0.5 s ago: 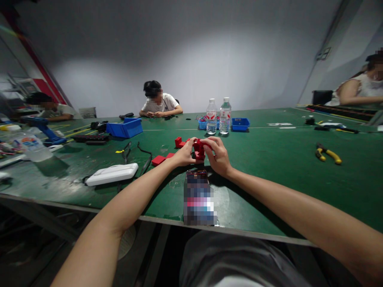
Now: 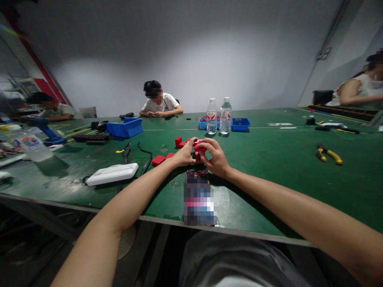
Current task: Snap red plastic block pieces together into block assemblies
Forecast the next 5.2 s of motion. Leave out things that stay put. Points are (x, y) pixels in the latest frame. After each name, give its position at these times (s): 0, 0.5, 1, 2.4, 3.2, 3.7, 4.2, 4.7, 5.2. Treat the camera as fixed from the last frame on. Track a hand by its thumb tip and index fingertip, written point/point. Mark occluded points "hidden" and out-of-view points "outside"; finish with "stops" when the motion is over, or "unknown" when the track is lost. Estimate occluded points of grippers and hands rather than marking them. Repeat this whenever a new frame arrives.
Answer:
left hand: (201, 162)/(199, 139) (202, 163)/(199, 139) (201, 163)/(200, 139) (203, 163)/(202, 139) (204, 163)/(203, 143) (205, 164)/(203, 140) (205, 163)/(206, 143) (205, 163)/(206, 143) (205, 164)/(204, 139)
right hand: (201, 153)/(196, 148) (201, 153)/(198, 154) (198, 156)/(200, 155) (198, 156)/(191, 153) (199, 154)/(193, 142) (199, 153)/(193, 140) (198, 152)/(191, 144) stops

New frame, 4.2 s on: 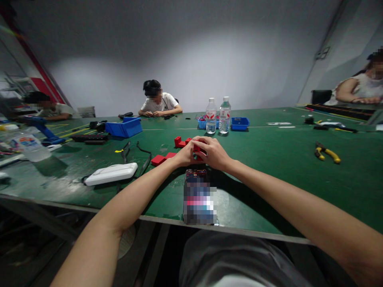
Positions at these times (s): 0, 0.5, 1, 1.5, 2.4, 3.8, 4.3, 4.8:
left hand: (204, 162)/(206, 142) (204, 163)/(206, 142) (204, 163)/(204, 138) (203, 162)/(203, 139) (206, 166)/(203, 138) (209, 149)/(209, 150) (209, 148)/(208, 150) unknown
right hand: (198, 151)/(191, 143) (200, 153)/(191, 146) (201, 153)/(193, 144) (200, 155)/(194, 147) (199, 148)/(199, 144) (195, 156)/(194, 146) (196, 156)/(194, 148) (195, 161)/(194, 145)

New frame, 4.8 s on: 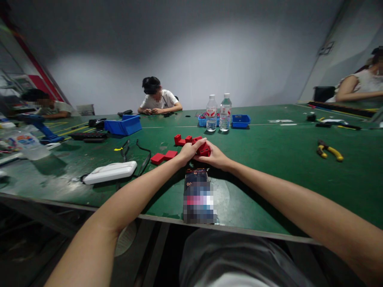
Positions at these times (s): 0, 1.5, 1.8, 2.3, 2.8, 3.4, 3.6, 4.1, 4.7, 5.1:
red plastic block assembly: (203, 149) (293, 134) (292, 134) (296, 139) stops
U-shaped red plastic block: (183, 141) (185, 141) (185, 141) (189, 143) (189, 143) (205, 143) (206, 145) (204, 148) stops
right hand: (195, 159)/(194, 143) (283, 137)/(299, 135) (282, 138)/(298, 135) (273, 129)/(283, 119) (204, 157)/(201, 157) (206, 143)/(203, 145) (205, 146)/(207, 148) (205, 149)/(206, 149) (205, 146)/(203, 151) (205, 147)/(203, 150)

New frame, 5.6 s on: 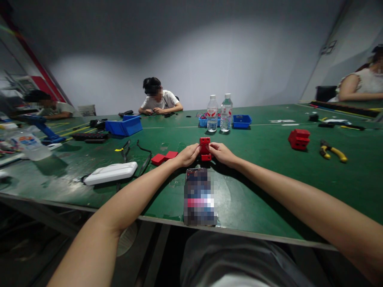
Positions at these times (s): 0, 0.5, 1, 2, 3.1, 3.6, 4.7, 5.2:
left hand: (201, 148)/(205, 150) (201, 147)/(206, 148) (201, 147)/(205, 149) (202, 147)/(205, 149) (201, 147)/(206, 148) (201, 147)/(205, 148) (187, 153)/(177, 150) (180, 158)/(177, 153)

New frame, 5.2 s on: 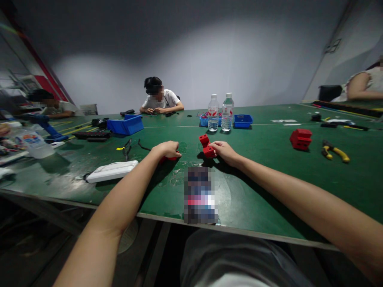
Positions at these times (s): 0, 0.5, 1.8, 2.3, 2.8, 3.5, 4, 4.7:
U-shaped red plastic block: (207, 147) (208, 144) (206, 144) (194, 142) (195, 144) (198, 147) stops
flat red plastic cover piece: (173, 158) (184, 145) (205, 159) (205, 159) (206, 157) (211, 148) stops
left hand: (181, 157)/(178, 152) (186, 153)/(186, 148) (204, 143)/(205, 147) (197, 139)/(196, 143) unknown
right hand: (208, 145)/(209, 149) (208, 144)/(210, 145) (207, 145)/(207, 145) (204, 149)/(202, 147) (203, 161)/(201, 153) (208, 142)/(209, 143) (209, 143)/(208, 139) (213, 144)/(213, 141)

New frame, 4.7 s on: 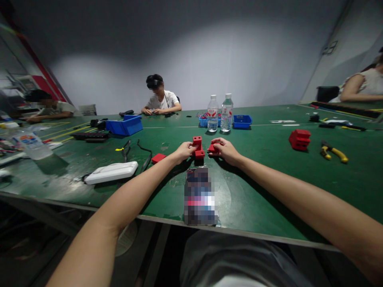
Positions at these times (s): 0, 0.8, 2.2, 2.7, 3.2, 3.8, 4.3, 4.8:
right hand: (213, 144)/(212, 142) (207, 148)/(209, 146) (210, 147)/(214, 143) (211, 151)/(212, 140) (210, 151)/(211, 141) (212, 140)/(213, 140) (218, 135)/(216, 141) (210, 140)/(212, 141)

